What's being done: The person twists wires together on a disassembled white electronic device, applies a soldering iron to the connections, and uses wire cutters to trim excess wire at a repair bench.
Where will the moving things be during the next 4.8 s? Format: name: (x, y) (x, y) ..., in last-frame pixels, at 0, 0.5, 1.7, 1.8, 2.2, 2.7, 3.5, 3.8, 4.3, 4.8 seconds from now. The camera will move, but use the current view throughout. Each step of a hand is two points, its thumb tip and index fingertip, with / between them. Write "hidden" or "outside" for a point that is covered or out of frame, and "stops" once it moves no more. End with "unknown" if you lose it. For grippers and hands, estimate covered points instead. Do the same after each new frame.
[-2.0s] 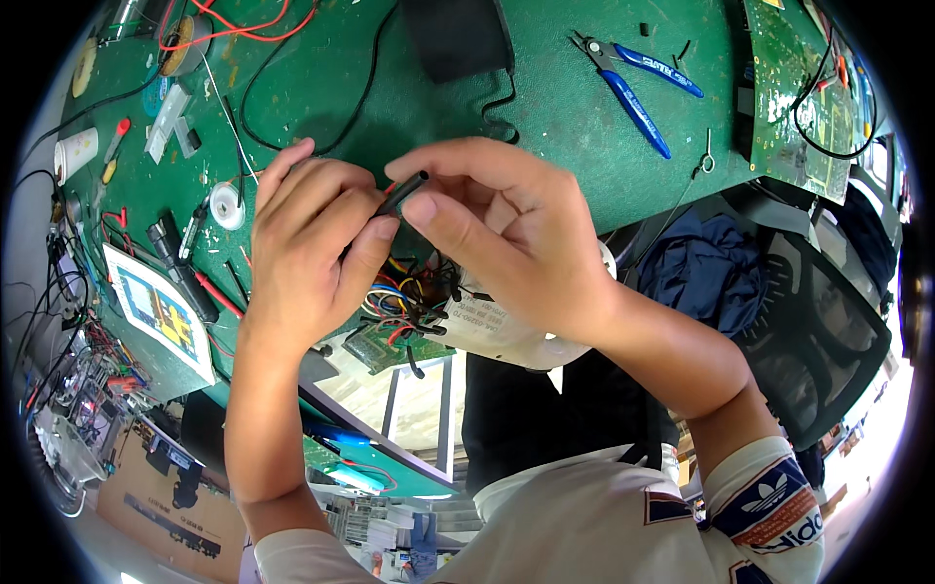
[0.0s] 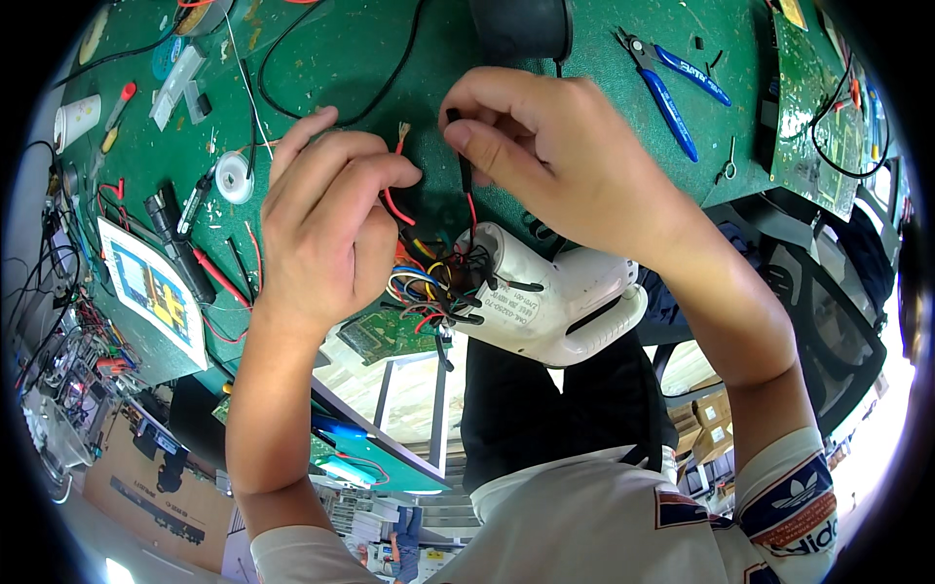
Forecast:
black heat-shrink tube: (463, 158) (460, 206) (467, 247) stops
black component with red wire leads: (386, 194) (386, 195) (384, 193) (384, 193) (376, 212) stops
left hand: (362, 202)/(392, 171) (365, 206)/(394, 171) (373, 198)/(399, 174) (372, 198)/(398, 174) (389, 197)/(403, 180) (389, 192)/(404, 168) (404, 187)/(391, 185) stops
right hand: (455, 144)/(461, 134) (461, 206)/(461, 194) (470, 219)/(468, 206) (468, 222)/(467, 206) (481, 189)/(463, 131) (467, 190)/(460, 159) (447, 187)/(449, 167) (438, 189)/(440, 175) (443, 180)/(438, 164) (456, 173)/(441, 156)

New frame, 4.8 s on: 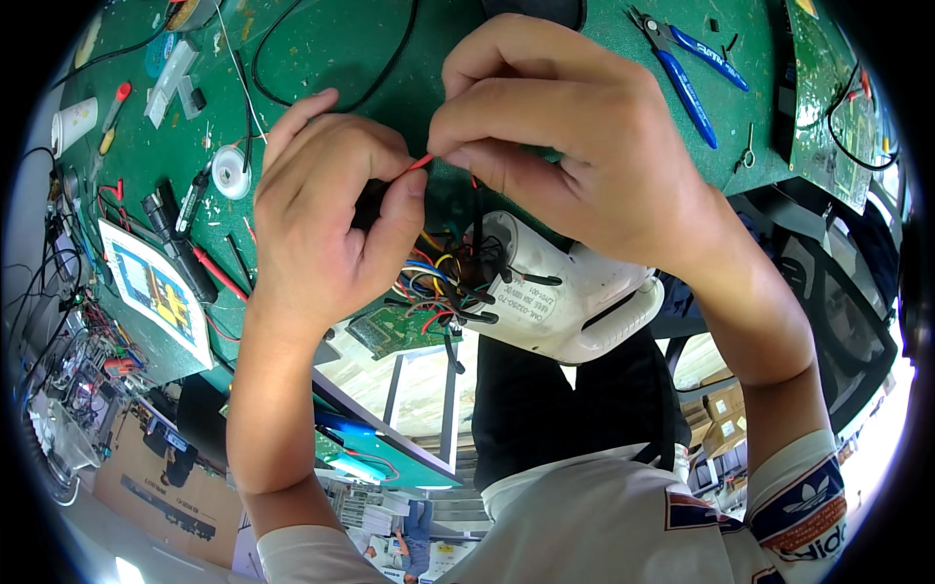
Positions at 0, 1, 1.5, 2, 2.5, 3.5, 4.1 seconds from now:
thin red device wire: (475, 181) (480, 185) (482, 186) (455, 198) (455, 196) (455, 183) (460, 184)
left hand: (405, 171)/(397, 171) (411, 185)/(421, 161) (403, 173)/(423, 153) (403, 176)/(430, 164) (396, 177)/(417, 165) stops
right hand: (466, 155)/(449, 136) (493, 179)/(493, 162) (507, 175)/(494, 169) (489, 205)/(469, 184) (487, 213)/(469, 193) (484, 207)/(470, 186) (482, 207)/(466, 170)

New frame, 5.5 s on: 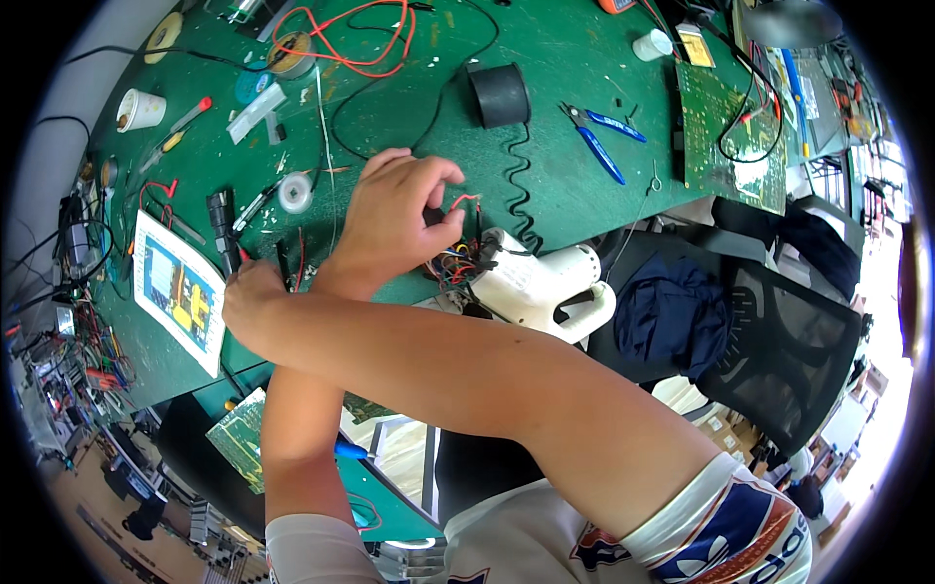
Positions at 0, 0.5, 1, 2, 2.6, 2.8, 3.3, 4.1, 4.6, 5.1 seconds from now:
black component with red wire leads: (435, 216) (431, 215) (430, 213) (433, 213) (422, 211) (421, 223) (421, 223) (425, 223) (431, 225) (415, 207)
silver solder wire: (330, 175) (330, 175) (440, 148) (436, 130) (423, 143) (405, 159) (393, 165) (417, 166) (454, 176) (461, 187)
black-handled soldering iron: hidden (733, 50) (733, 50) (733, 50) (733, 50) (733, 50) (723, 45) (718, 133) (591, 176) (587, 183)
left hand: (450, 214)/(454, 181) (453, 215)/(443, 181) (453, 210)/(433, 178) (455, 209)/(450, 167) (408, 186)/(412, 170) (403, 183)/(409, 178) (400, 183)/(405, 178) (409, 184)/(409, 175) (428, 183)/(430, 176) (431, 189)/(437, 180)
right hand: (269, 325)/(258, 309) (218, 227)/(201, 215) (478, 114)/(473, 116) (445, 141)/(437, 141) (440, 166)/(436, 176) (536, 103)/(525, 104) (744, 51)/(711, 38) (744, 141)/(730, 138) (618, 180)/(601, 172) (616, 190)/(601, 183)

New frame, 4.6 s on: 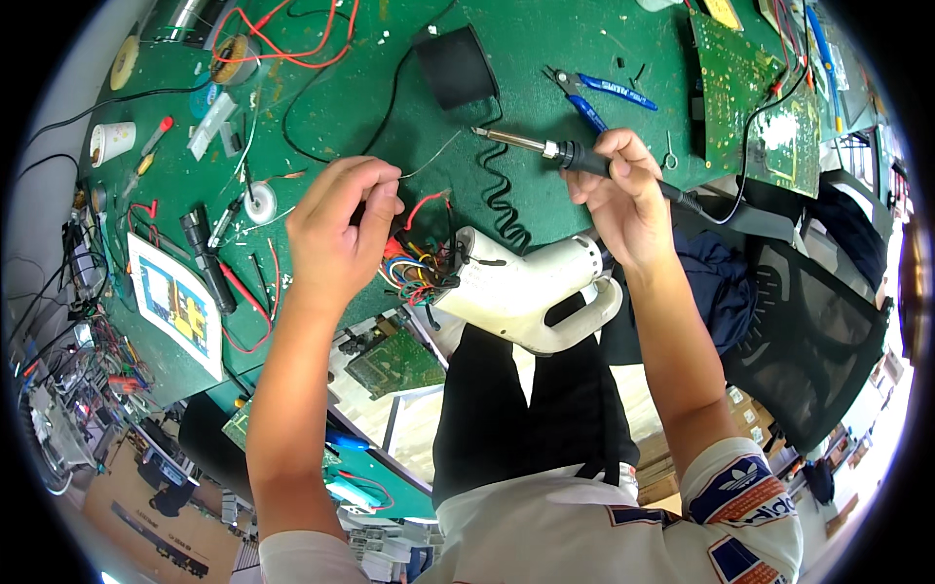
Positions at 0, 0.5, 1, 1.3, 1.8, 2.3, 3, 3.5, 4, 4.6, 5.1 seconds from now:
black component with red wire leads: (394, 229) (372, 212) (369, 212) (369, 212) (369, 211) (370, 212) (370, 212) (371, 212) (373, 216) (364, 200) (387, 223)
silver solder wire: (431, 159) (442, 169) (441, 170) (439, 171) (439, 171) (438, 171) (439, 170) (437, 171) (417, 145) (378, 106) (347, 136)
left hand: (386, 180)/(388, 172) (391, 187)/(394, 178) (389, 186)/(394, 179) (388, 186)/(393, 178) (393, 187)/(395, 181) (391, 188)/(395, 178) (391, 186)/(394, 176) (392, 186)/(395, 177) (377, 176)/(385, 168) (371, 170)/(364, 124) (359, 185)/(374, 128)
right hand: (622, 161)/(601, 150) (620, 172)/(601, 163) (618, 179)/(600, 164) (614, 179)/(597, 164) (611, 178)/(594, 166) (611, 175)/(595, 165) (611, 176)/(595, 163) (610, 176)/(593, 164) (616, 171)/(600, 164) (621, 170)/(600, 161) (634, 168)/(615, 153)

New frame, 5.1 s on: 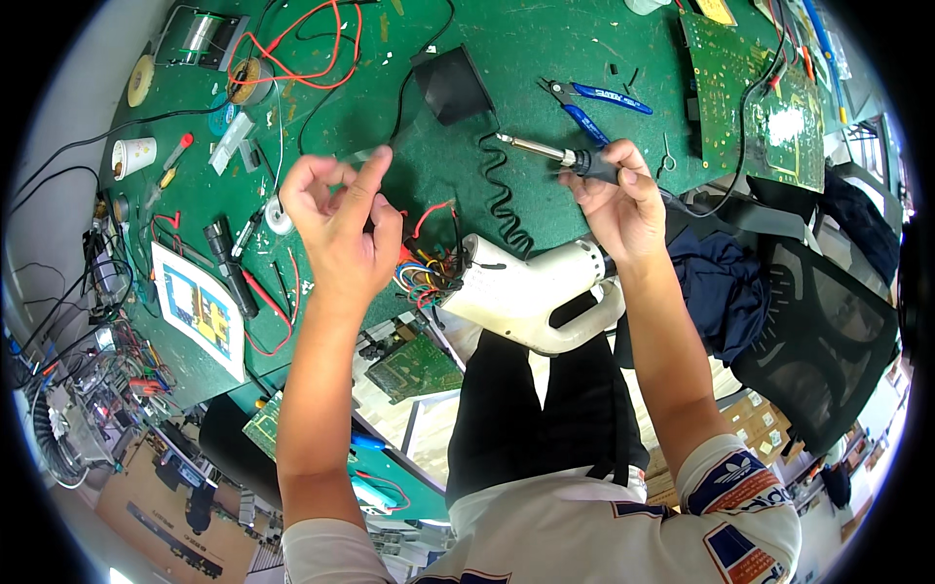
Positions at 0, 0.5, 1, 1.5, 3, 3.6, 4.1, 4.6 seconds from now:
silver solder wire: (358, 155) (395, 113) (385, 112) stops
black-handled soldering iron: (593, 165) (602, 164) (596, 194) (593, 196) (508, 182) (496, 180) (480, 179) (480, 175)
left hand: (371, 198)/(382, 147) (370, 199)/(393, 168) (401, 193)/(402, 173) (410, 216)/(419, 200) stops
right hand: (629, 173)/(611, 160) (649, 173)/(619, 155) (636, 197)/(613, 183) (634, 203)/(606, 185) (538, 179)/(491, 175) (482, 220)/(469, 178) (474, 225)/(454, 180) (462, 223)/(453, 174)

